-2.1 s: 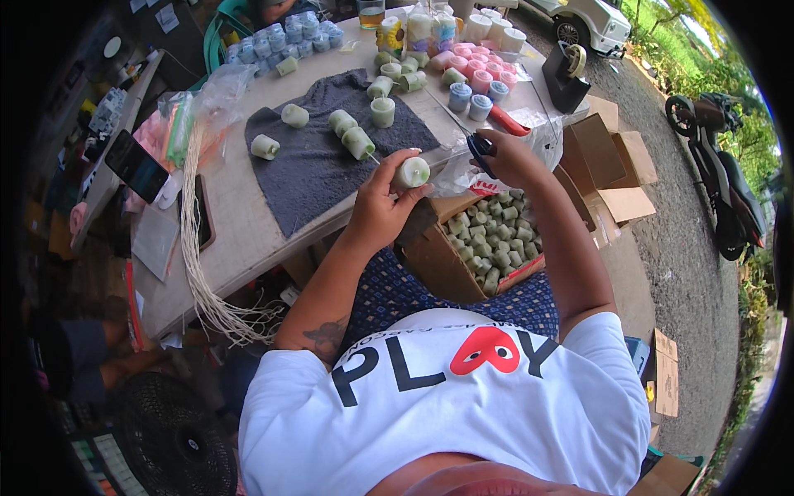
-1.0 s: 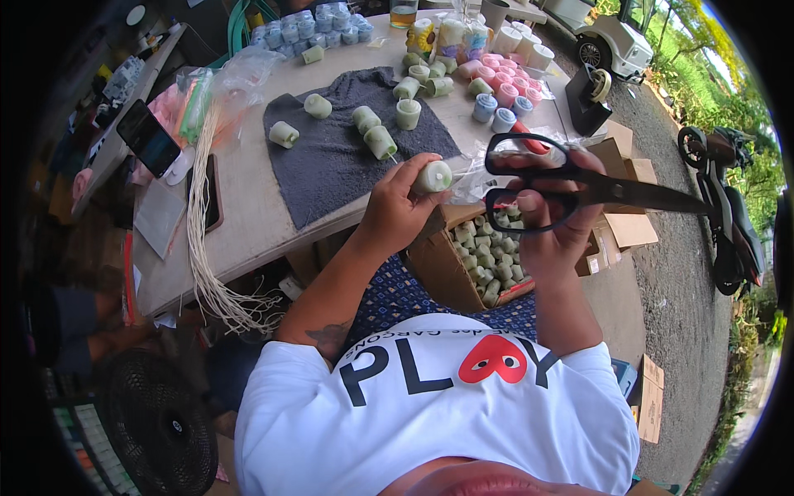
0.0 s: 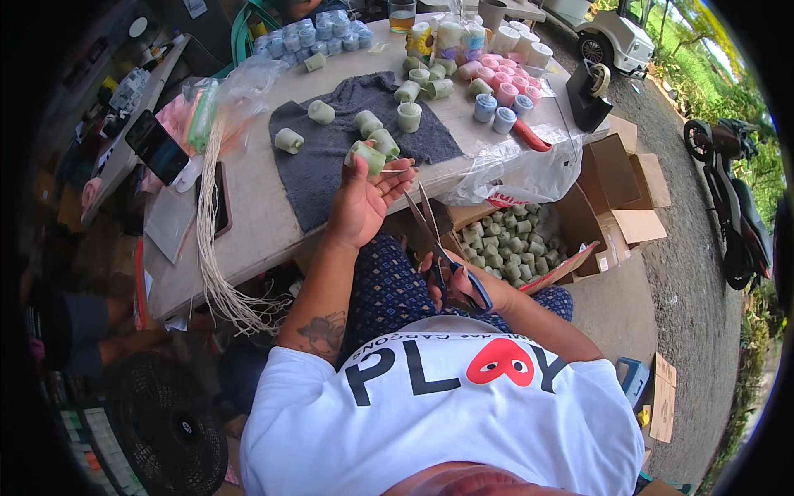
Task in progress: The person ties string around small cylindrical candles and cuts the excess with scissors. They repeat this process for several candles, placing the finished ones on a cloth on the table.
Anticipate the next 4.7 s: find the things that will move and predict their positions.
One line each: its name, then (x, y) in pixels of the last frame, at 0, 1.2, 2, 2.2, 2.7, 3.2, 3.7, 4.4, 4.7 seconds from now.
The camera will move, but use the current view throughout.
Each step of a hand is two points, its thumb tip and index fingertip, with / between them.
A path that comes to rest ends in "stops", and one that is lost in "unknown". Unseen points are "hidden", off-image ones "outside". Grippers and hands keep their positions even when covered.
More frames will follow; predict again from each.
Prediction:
blue-handled scissors: (438, 248) (480, 147) (466, 135) stops
pale green candle: (366, 159) (463, 92) stops
pale green candle: (385, 144) (385, 144) (385, 144) (388, 150) (403, 161) stops
pale green candle: (368, 124) (368, 124) (368, 124) (368, 124) (378, 139) stops
left hand: (356, 156)/(378, 143) (371, 141)/(384, 121) (373, 165)/(377, 148) (376, 161)/(394, 133) (420, 183)/(423, 170) (422, 183)/(416, 179) (433, 187)/(436, 167) (426, 180)/(430, 181) (425, 182)/(433, 181)
right hand: (454, 272)/(424, 264) (491, 171)/(505, 144) (407, 186)/(405, 178) (407, 184)/(408, 175) (438, 189)/(439, 183) (435, 190)/(434, 186) (451, 175)/(450, 175) (441, 198)/(437, 204) (439, 196)/(432, 202)

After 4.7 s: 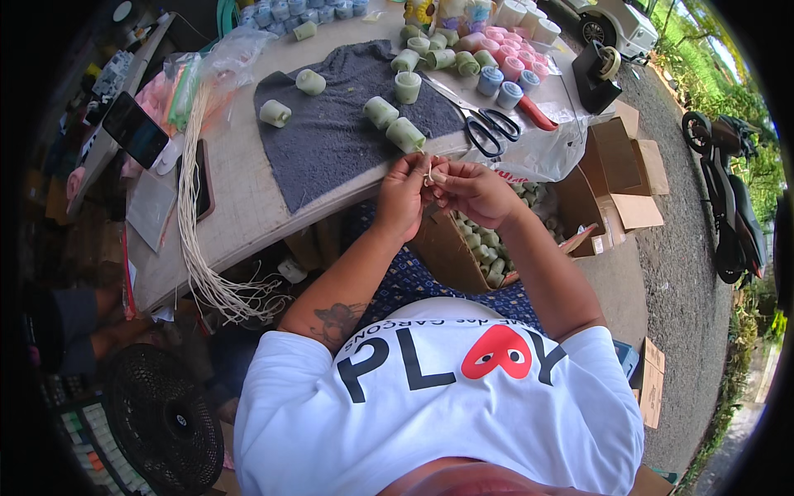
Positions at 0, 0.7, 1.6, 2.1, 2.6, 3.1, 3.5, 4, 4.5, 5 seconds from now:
left hand: (423, 157)/(432, 157) (429, 162)/(439, 163) (420, 159)/(433, 158) (426, 163)/(431, 168) (428, 159)/(447, 148) (428, 170)/(438, 155) (429, 170)/(440, 158) (425, 166)/(439, 154) (427, 168)/(439, 152) (431, 172)/(438, 154)
right hand: (439, 173)/(431, 179) (445, 163)/(438, 170) (431, 177)/(429, 176) (434, 171)/(431, 177) (450, 158)/(444, 166) (445, 173)/(439, 180) (447, 172)/(439, 178) (439, 177)/(432, 180) (435, 179)/(428, 174) (443, 179)/(433, 178)

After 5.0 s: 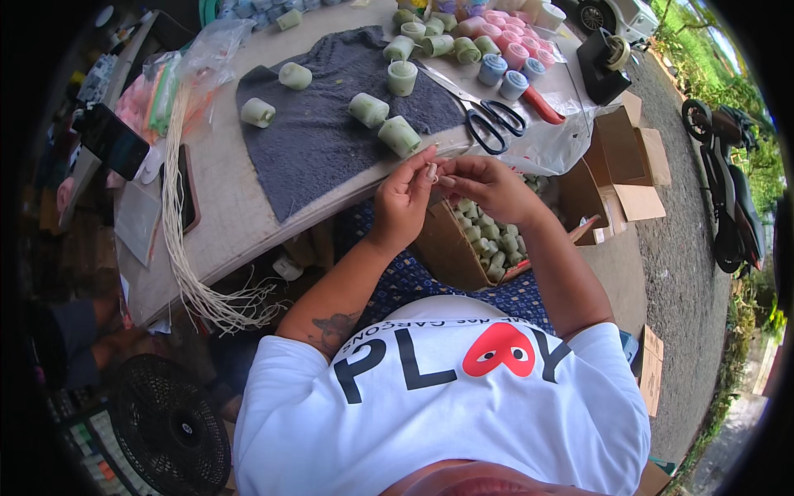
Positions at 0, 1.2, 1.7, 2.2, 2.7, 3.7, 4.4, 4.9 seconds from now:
blue-handled scissors: (471, 100) (471, 100) (471, 100) (471, 100) (471, 100) (471, 100) (474, 111) (709, 148)
pale green candle: (399, 136) (394, 133) (395, 135) (401, 131) (400, 128) (387, 132) (406, 127) (418, 123)
left hand: (429, 170)/(437, 150) (424, 162)/(425, 143) (421, 163)/(426, 151) (414, 157)/(418, 152) (413, 153)/(416, 148) (403, 155)/(392, 106) (425, 145)/(408, 108) (437, 139)/(415, 102)
right hand: (443, 179)/(432, 177) (438, 186)/(442, 161) (449, 186)/(443, 166) (451, 180)/(448, 166) (453, 174)/(449, 164) (398, 145)/(386, 121) (500, 129)/(500, 116) (654, 139)/(687, 77)

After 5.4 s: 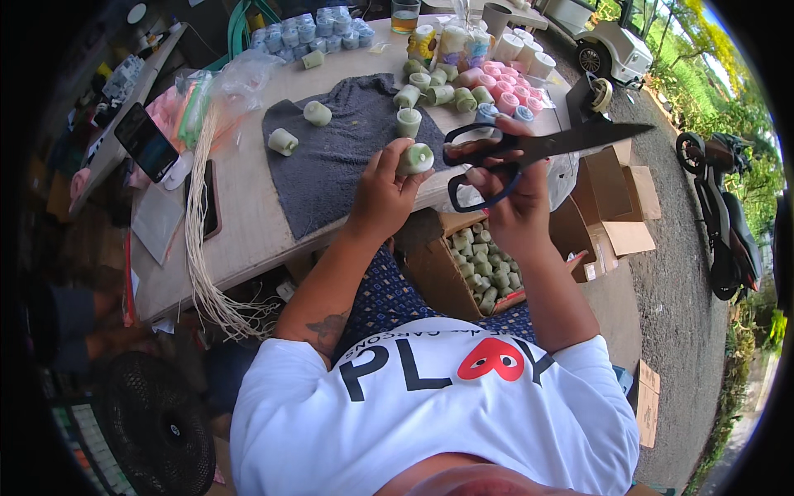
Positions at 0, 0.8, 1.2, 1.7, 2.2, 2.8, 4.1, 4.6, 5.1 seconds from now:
blue-handled scissors: (533, 148) (484, 146) (509, 143) (409, 225) (440, 199) (513, 246) (578, 255) (572, 273) (496, 220)
pale green candle: (416, 159) (409, 158) (377, 145) (351, 149) (335, 147) (441, 111) stops
short white wick offcut: hidden hidden hidden hidden (385, 178) (385, 178) (499, 242) hidden hidden
left hand: (427, 168)/(412, 136) (427, 171)/(410, 140) (393, 154)/(385, 139) (346, 148)/(361, 138) (336, 146)/(339, 141) (437, 114)/(427, 95) (486, 243)/(490, 237) (499, 187)/(495, 196) (413, 166)/(398, 134)
right hand: (477, 176)/(512, 123) (445, 173)/(466, 123) (457, 185)/(463, 129) (436, 224)/(390, 250) (430, 208)/(423, 208) (504, 271)/(504, 251) (565, 268)/(573, 248) (561, 290)/(567, 267) (498, 249)/(505, 221)

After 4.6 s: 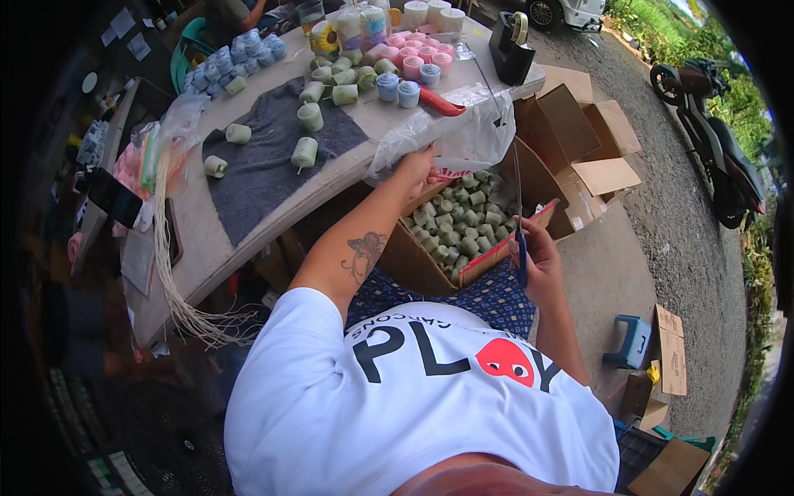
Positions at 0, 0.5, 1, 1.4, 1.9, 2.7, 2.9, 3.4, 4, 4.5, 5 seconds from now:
blue-handled scissors: (520, 223) (425, 186) (386, 118) (379, 118) stops
pale green candle: (304, 153) (313, 147) (282, 118) (264, 100) stops
pale green candle: (310, 117) (310, 117) (310, 117) (301, 104) (274, 103) stops
long white wick string: hidden hidden hidden hidden hidden hidden hidden hidden (109, 233) (67, 222) (347, 232)
left hand: (438, 154)/(440, 164) (330, 155)/(308, 130) (283, 106)/(276, 86) (313, 109)/(299, 92) (320, 147)/(304, 116) (380, 422)/(401, 365) (306, 314)/(342, 322) (160, 198)/(153, 202) (82, 190)/(87, 193) (54, 173)/(59, 176) (347, 251)/(356, 250)
right hand: (512, 245)/(516, 219) (435, 215)/(436, 185) (411, 136)/(401, 118) (413, 164)/(411, 152) (473, 276)/(479, 273) (465, 273)/(472, 266) (468, 272)/(475, 269) (467, 268)/(474, 262) (469, 269)/(475, 263) (467, 264)/(474, 259) (388, 204)/(365, 214)

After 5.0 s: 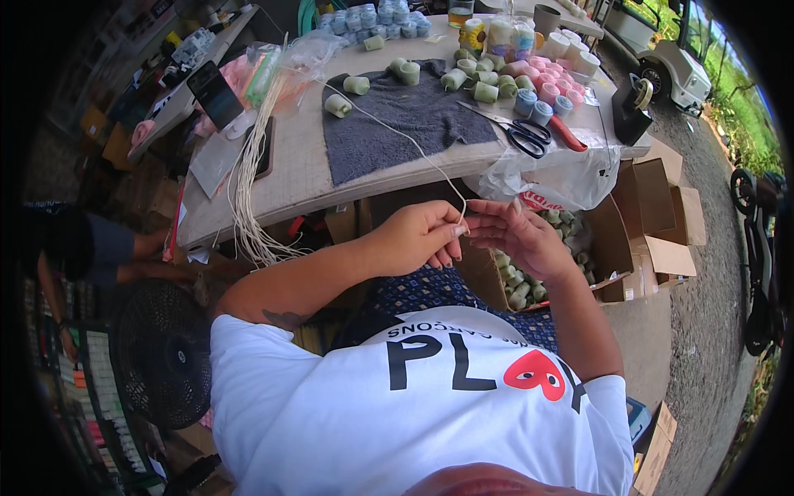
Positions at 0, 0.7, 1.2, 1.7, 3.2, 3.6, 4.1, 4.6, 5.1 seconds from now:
long white wick string: (463, 213) (502, 229) (562, 281) (578, 278) (502, 283) (503, 265) (519, 288) (585, 264) (578, 275)
left hand: (458, 230)/(463, 233) (313, 61)/(301, 63) (327, 22)/(313, 20) (399, 124)/(394, 111) (426, 238)/(431, 238) (482, 250)/(485, 250) (505, 285)/(513, 284) (449, 168)/(457, 154) (531, 307)/(535, 306)
right hand: (509, 203)/(480, 205) (512, 243)/(494, 246) (561, 294)/(552, 292) (579, 299)/(569, 296) (712, 347)/(725, 343) (567, 333)/(571, 323) (531, 270)/(531, 256) unknown

